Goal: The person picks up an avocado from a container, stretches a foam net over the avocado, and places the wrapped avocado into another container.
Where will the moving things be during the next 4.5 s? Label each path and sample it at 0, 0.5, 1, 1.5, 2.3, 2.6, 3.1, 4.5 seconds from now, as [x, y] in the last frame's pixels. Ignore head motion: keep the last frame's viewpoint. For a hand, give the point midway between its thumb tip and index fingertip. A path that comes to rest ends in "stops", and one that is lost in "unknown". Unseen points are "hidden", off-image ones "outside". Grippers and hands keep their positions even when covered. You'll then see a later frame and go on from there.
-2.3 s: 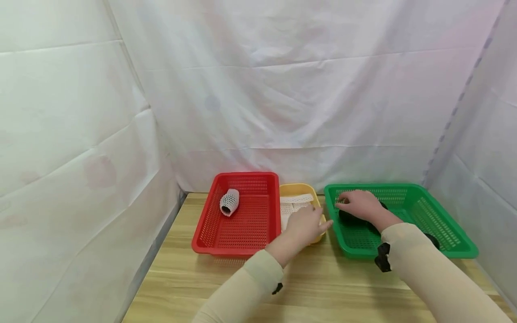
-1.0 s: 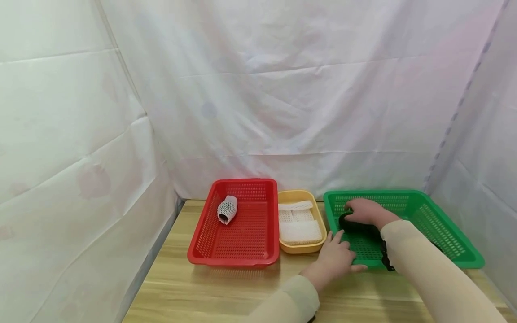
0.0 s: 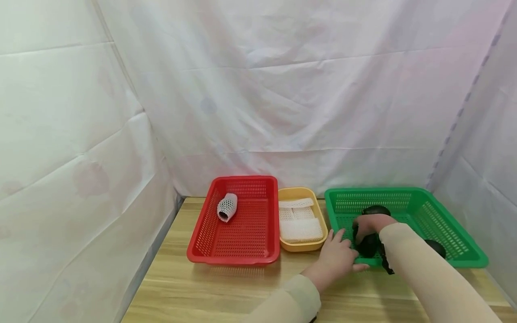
dark avocado: [358, 225] [365, 231] [365, 232] [355, 227] [333, 227] [326, 235] [315, 249] [309, 259]
left hand: [365, 266] [365, 265] [364, 264] [344, 231] [324, 238] [317, 243] [312, 254] [300, 263]

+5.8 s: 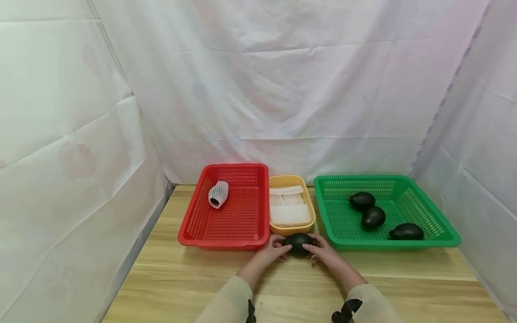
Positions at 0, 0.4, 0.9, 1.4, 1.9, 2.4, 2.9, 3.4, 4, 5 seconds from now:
white foam net sleeve: [290, 214] [290, 214] [290, 214] [290, 214] [296, 213] [297, 206] [301, 207] [302, 203] [290, 209] [291, 221]
left hand: [289, 245] [293, 243] [303, 240] [294, 230] [298, 234] [297, 226] [292, 214] [293, 212] [281, 221] [287, 229]

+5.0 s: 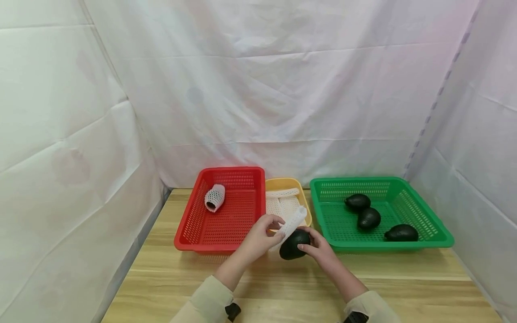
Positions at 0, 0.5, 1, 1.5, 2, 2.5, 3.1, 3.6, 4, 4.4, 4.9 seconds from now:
dark avocado: [295, 244] [297, 243] [297, 249] [296, 249] [296, 250] [303, 241] [320, 218] [323, 215] [317, 219] [312, 222] [306, 224]
white foam net sleeve: [291, 223] [291, 224] [284, 222] [291, 225] [297, 230] [290, 229] [276, 223] [275, 223] [280, 226] stops
left hand: [285, 232] [284, 233] [279, 223] [287, 226] [295, 237] [285, 234] [270, 231] [267, 233] [269, 233] [271, 235] [273, 234]
right hand: [298, 238] [301, 237] [297, 242] [297, 242] [296, 243] [303, 232] [327, 210] [335, 207] [329, 211] [320, 214] [312, 217]

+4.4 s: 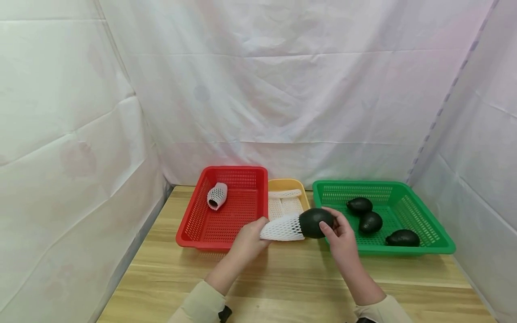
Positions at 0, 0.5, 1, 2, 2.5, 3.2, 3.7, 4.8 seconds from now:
dark avocado: [314, 223] [308, 225] [302, 226] [293, 230] [289, 229] [285, 230] [286, 231] [284, 236]
left hand: [273, 235] [275, 234] [278, 234] [284, 234] [284, 234] [283, 233] [287, 234] [292, 237]
right hand: [323, 216] [314, 218] [309, 220] [304, 225] [303, 228] [296, 233] [295, 233] [292, 239]

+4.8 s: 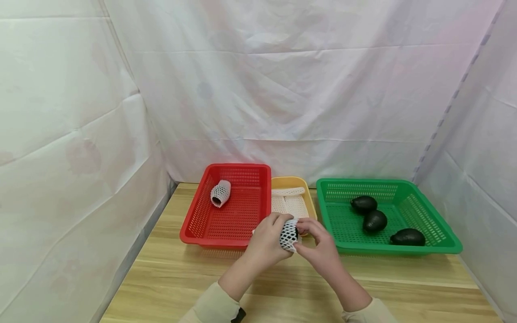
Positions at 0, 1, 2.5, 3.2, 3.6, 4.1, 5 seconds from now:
dark avocado: [287, 234] [283, 220] [291, 210] [284, 212] [254, 195] [243, 186] [253, 195]
white foam net sleeve: [288, 235] [283, 220] [291, 208] [284, 210] [255, 194] [243, 183] [253, 193]
left hand: [295, 235] [295, 230] [281, 216] [277, 215] [250, 197] [240, 184] [254, 193]
right hand: [294, 237] [303, 227] [310, 216] [298, 216] [265, 226] [249, 251] [248, 253]

